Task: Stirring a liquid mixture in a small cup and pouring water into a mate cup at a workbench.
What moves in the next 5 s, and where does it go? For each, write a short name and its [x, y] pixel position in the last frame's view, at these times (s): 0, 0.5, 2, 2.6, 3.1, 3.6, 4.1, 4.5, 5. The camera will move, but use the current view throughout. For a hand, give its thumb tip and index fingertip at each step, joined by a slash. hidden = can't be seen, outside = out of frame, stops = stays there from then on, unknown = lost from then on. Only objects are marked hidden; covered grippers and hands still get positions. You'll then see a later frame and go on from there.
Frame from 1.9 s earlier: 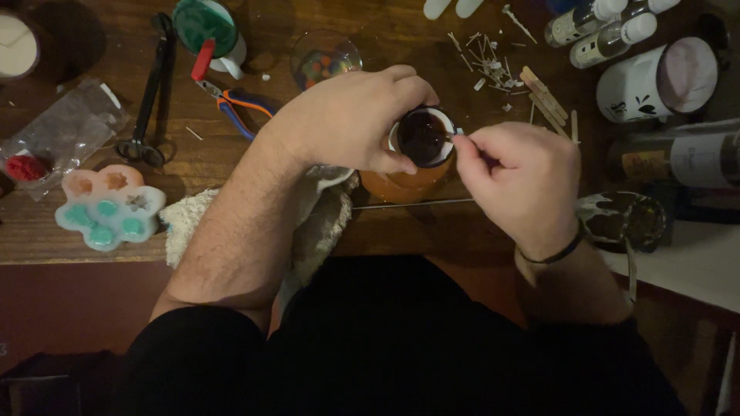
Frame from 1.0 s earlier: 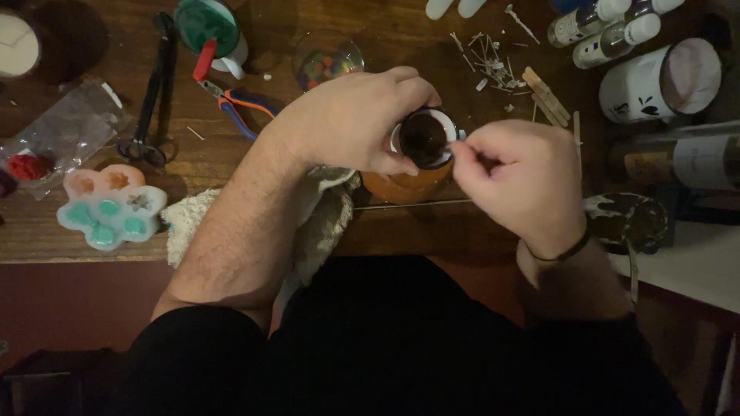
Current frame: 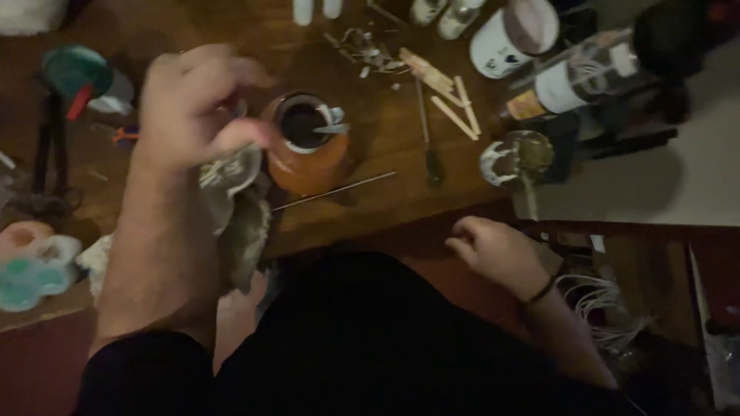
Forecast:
mate cup with metal straw: [516, 159] [529, 159] [483, 141] stops
black thermos with red spout: [601, 67] [601, 67] [600, 57] [613, 99] [602, 129] [598, 129] [608, 140] [620, 134] [623, 131]
left hand: [265, 142]/[268, 81] [242, 193]/[231, 164] [198, 199]/[184, 204] [164, 195]/[160, 215] [150, 193]/[149, 218] stops
right hand: [452, 238]/[454, 233] [505, 196]/[556, 150] [699, 68]/[691, 54] [677, 61]/[689, 42] [595, 129]/[621, 100] [589, 136]/[619, 107] [590, 150]/[640, 122] [600, 140]/[647, 114] [598, 136]/[653, 110]

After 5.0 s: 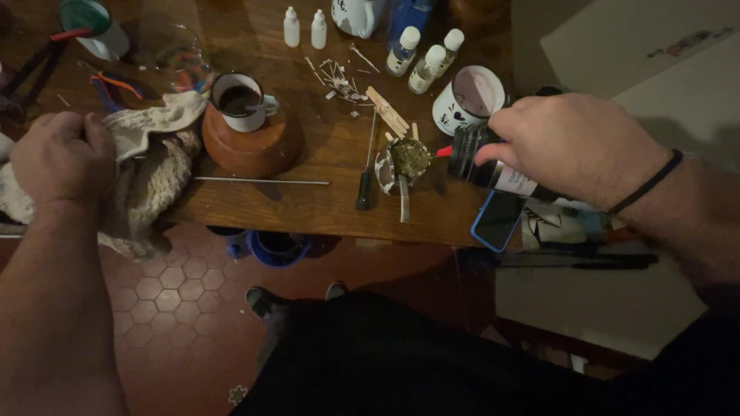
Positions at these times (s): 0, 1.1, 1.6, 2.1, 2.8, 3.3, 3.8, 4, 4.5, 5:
mate cup with metal straw: [404, 165] [404, 165] [404, 165] [404, 165] [404, 165] [404, 165] [404, 165] [404, 165] [399, 167] [398, 142]
black thermos with red spout: [515, 174] [504, 160] [505, 159] [499, 179] [533, 159] [521, 135] [516, 118] stops
right hand: [478, 163]/[529, 151] [467, 152]/[516, 134] [469, 147]/[518, 136] [475, 165]/[522, 152] [608, 130]/[603, 146] [599, 128]/[579, 154] [598, 144]/[590, 145] [497, 215]/[520, 181] [377, 203]/[425, 145] [367, 189]/[429, 113]

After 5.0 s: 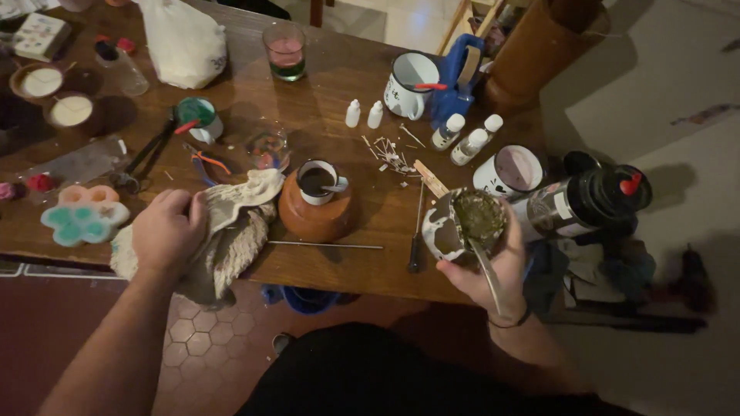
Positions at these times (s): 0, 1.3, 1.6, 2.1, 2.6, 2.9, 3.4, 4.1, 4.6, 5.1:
mate cup with metal straw: [465, 225] [468, 277] [470, 279] [473, 278] [476, 279] [480, 279] [483, 283] [467, 294] [473, 281] [492, 265]
left hand: [201, 196]/[188, 213] [199, 194]/[184, 217] [199, 193]/[186, 215] [200, 192]/[186, 215] [200, 192]/[188, 214] [200, 191]/[186, 215] [199, 192]/[184, 216] [194, 197]/[182, 221] [180, 195]/[171, 218] [186, 192]/[179, 214]
right hand: [435, 265]/[491, 200] [428, 346]/[500, 220] [428, 349]/[504, 222] [430, 351]/[505, 221] [434, 351]/[500, 218] [433, 352]/[507, 220] [435, 354]/[504, 223] [454, 359]/[464, 249] [443, 308]/[488, 265] [463, 285]/[510, 257]

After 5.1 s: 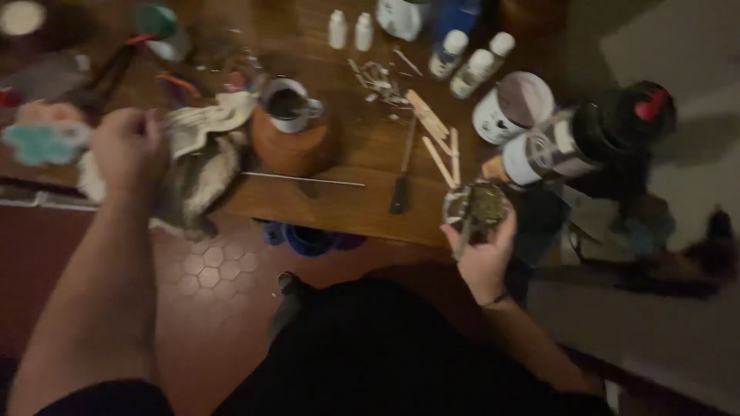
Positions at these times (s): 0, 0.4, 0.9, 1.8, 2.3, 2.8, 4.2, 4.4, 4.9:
small metal stirring spoon: [304, 112] [304, 112] [304, 112] [295, 94] [289, 101] [293, 91] [291, 91] [289, 102] [293, 99]
mate cup with metal straw: [476, 209] [482, 202] [452, 184] stops
left hand: [153, 115]/[148, 139] [169, 116]/[158, 131] [175, 127]/[165, 120] [211, 117]/[246, 29] [250, 114]/[261, 37] [258, 116]/[260, 41] [258, 116]/[261, 44] stops
right hand: [445, 229]/[499, 202] [446, 216]/[511, 204] [341, 186]/[338, 185] [276, 81]/[284, 71] [273, 85]/[272, 77] [278, 78]/[276, 72] [280, 75]/[276, 72] [273, 84]/[269, 80] [278, 79]/[276, 77]

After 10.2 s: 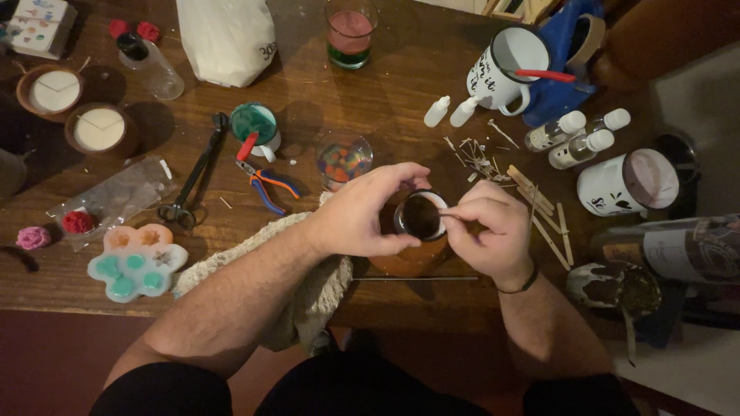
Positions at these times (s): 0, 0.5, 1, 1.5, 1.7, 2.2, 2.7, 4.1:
right hand: [443, 211]/[444, 215] [453, 204]/[452, 209] [455, 210]/[457, 219] [450, 209]/[450, 214] [444, 216]/[446, 223] [451, 208]/[449, 211] [456, 203]/[454, 211] [457, 210]/[455, 215]

